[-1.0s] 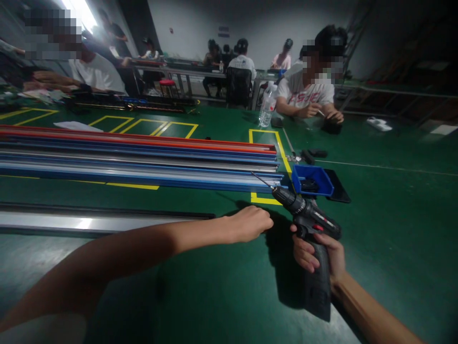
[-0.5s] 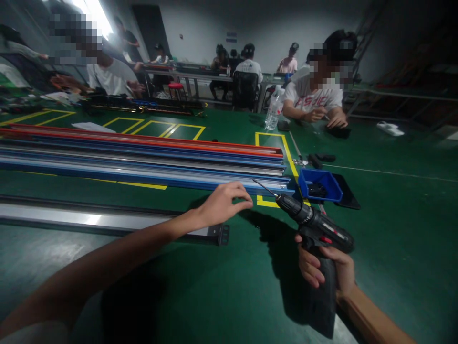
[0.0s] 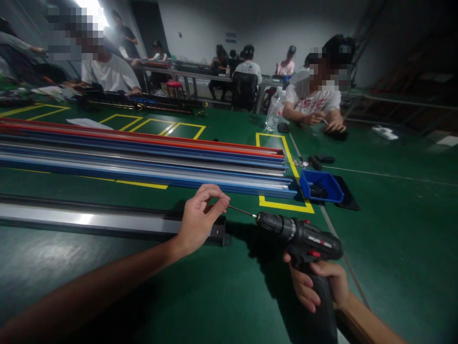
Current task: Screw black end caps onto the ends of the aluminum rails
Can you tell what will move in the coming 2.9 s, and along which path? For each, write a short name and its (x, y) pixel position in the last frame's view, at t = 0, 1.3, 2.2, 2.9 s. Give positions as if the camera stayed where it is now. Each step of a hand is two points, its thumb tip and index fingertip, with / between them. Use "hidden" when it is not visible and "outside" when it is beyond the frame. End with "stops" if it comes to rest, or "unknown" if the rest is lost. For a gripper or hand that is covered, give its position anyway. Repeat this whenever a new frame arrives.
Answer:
small black screw: (226, 204) (220, 214) stops
left hand: (228, 201)/(227, 201) (221, 210)/(221, 210) (227, 215)/(225, 216) (227, 213)/(224, 213)
right hand: (312, 265)/(289, 259) (313, 272)/(291, 266) (313, 270)/(288, 269) (307, 265)/(294, 272)

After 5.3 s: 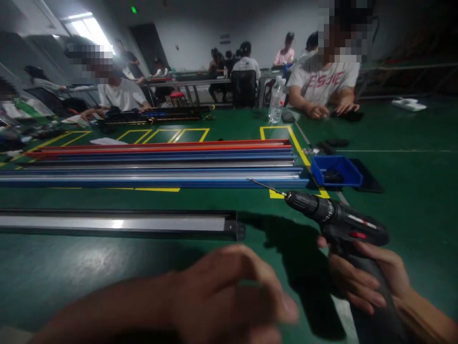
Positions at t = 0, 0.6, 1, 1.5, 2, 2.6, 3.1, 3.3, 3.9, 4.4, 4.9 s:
black cordless drill: (347, 232) (333, 222) (342, 228) (334, 236) (333, 240) (330, 242) stops
small black screw: (250, 180) (247, 193) (246, 210) hidden hidden hidden hidden hidden hidden hidden hidden
left hand: (253, 282)/(256, 265) (237, 237)/(240, 218) (234, 235)/(239, 213) (233, 233)/(239, 214) (233, 235)/(238, 215) (233, 235)/(238, 215) (235, 236)/(239, 216) (235, 215)/(240, 214) (236, 212)/(238, 215) (236, 213)/(234, 220) (236, 213)/(234, 220)
right hand: (351, 241)/(324, 246) (333, 237)/(320, 238) (346, 244)/(331, 247) (340, 258)/(324, 258) (337, 263)/(320, 262) (338, 266)/(318, 264) (337, 266)/(314, 262) (336, 266)/(312, 261) (339, 268)/(312, 266) (333, 263)/(317, 269) (333, 263)/(321, 271)

